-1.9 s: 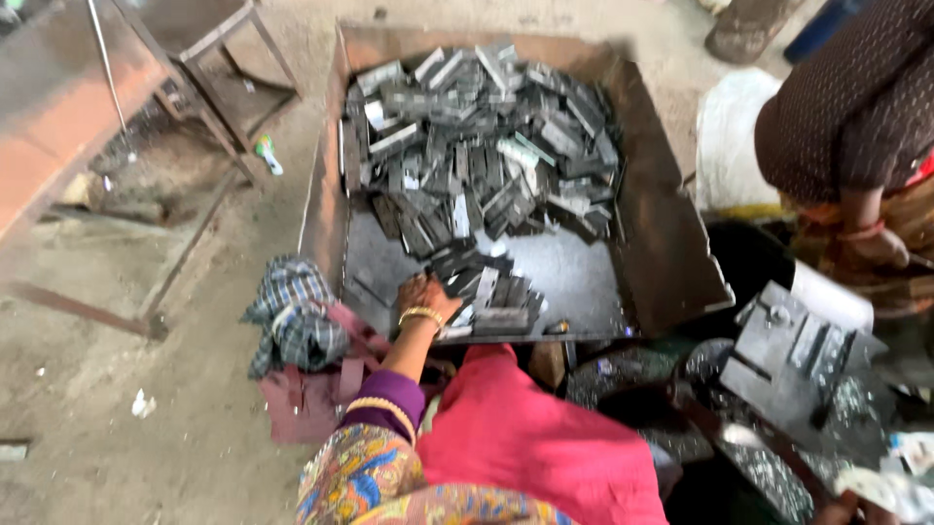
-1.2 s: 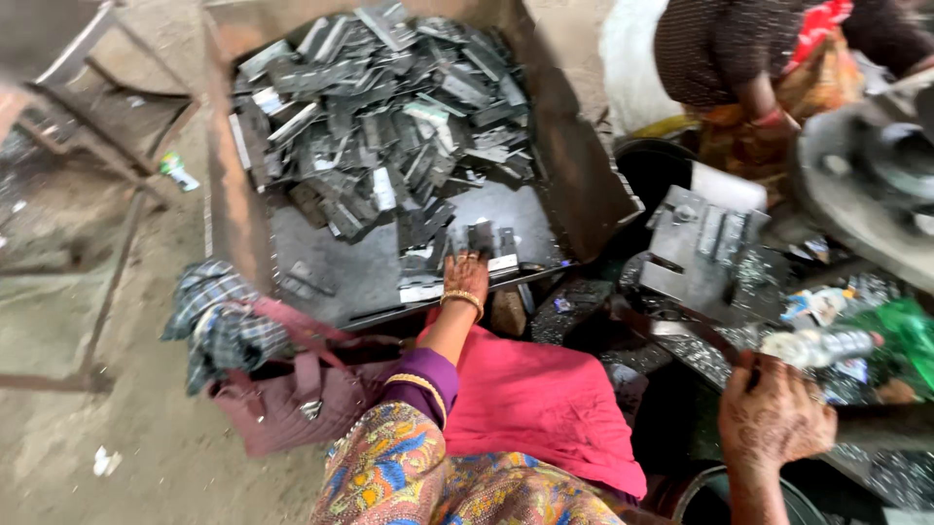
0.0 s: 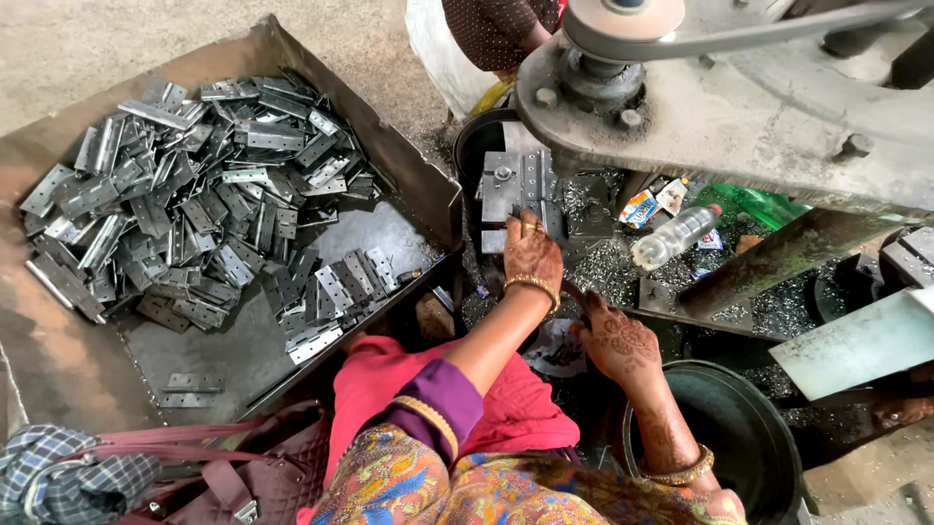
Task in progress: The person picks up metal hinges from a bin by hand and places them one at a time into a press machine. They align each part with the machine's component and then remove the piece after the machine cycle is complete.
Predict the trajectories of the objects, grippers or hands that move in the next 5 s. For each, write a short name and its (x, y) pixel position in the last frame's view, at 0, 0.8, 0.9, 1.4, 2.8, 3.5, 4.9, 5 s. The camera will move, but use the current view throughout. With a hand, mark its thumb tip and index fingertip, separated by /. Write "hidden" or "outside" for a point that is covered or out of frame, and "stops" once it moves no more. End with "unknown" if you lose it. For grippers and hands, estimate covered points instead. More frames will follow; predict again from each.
steel hinge with holes: (534, 184) (535, 176) (537, 164) (540, 174) (535, 180) (538, 191) (528, 182) (525, 170)
dark curved machine lever: (578, 296) (586, 328) (588, 313) (592, 323) (591, 326) (586, 303) (584, 324) (582, 331)
left hand: (546, 249)/(536, 238) (542, 245)/(535, 237) (541, 235)/(534, 228) (542, 241)/(538, 233) (541, 207)/(533, 193) (546, 238)/(541, 229) (538, 208)/(531, 195) (535, 213)/(530, 196)
right hand: (576, 327)/(587, 295) (591, 345)/(609, 338) (595, 345)/(610, 340) (590, 347)/(608, 351) (592, 337)/(615, 325) (593, 313)/(610, 297) (585, 345)/(605, 346) (583, 356)/(600, 353)

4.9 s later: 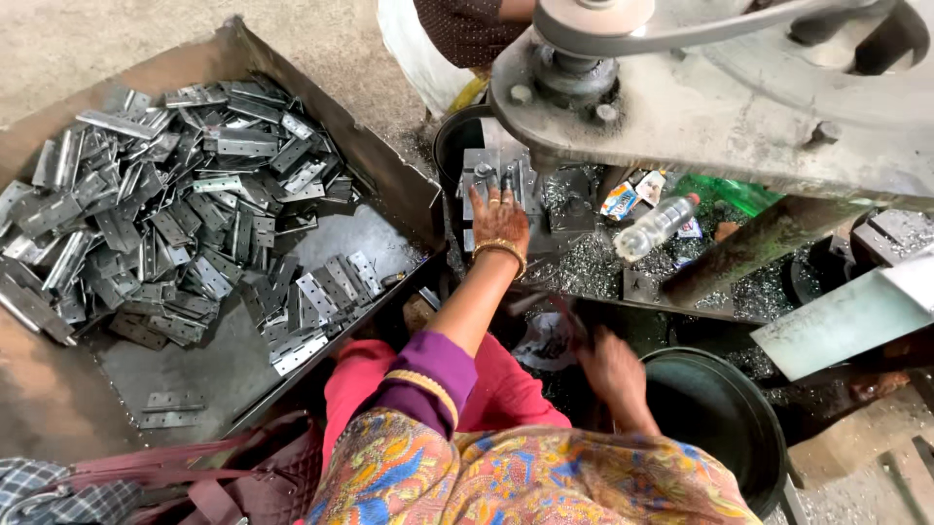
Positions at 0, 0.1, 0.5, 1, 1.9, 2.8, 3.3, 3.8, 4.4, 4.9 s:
steel hinge with holes: hidden hidden hidden hidden hidden (492, 207) (517, 185) (518, 179) (510, 173) (514, 184)
dark curved machine lever: (571, 322) (569, 330) (571, 325) (575, 306) (550, 285) (562, 289) (568, 302) (575, 313) (571, 332) (573, 341)
left hand: (520, 209)/(513, 197) (518, 214)/(512, 198) (517, 214)/(508, 198) (526, 210)/(520, 198) (353, 311)/(332, 283) (502, 225)/(497, 200) (532, 248)/(521, 237) (526, 244)/(519, 226) (523, 238)/(518, 219) (518, 225)/(513, 215)
right hand: (572, 344)/(592, 344) (570, 355)/(588, 351) (572, 342)/(592, 334) (581, 331)/(605, 333) (565, 295)/(594, 287) (570, 300)/(589, 290) (571, 319)/(592, 303) (576, 332)/(597, 330) (568, 353)/(584, 348) (571, 363)/(589, 363)

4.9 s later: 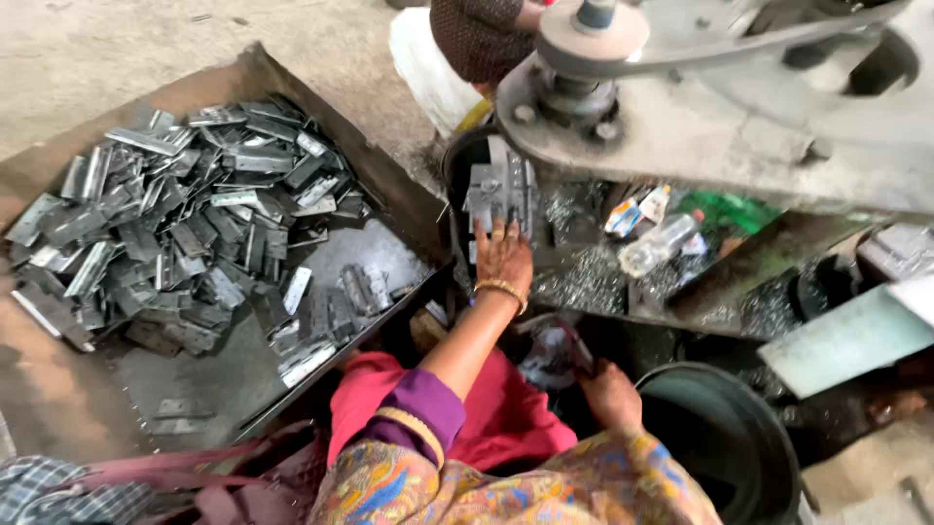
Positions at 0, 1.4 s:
left hand: (519, 234)/(515, 224) (524, 219)/(521, 201)

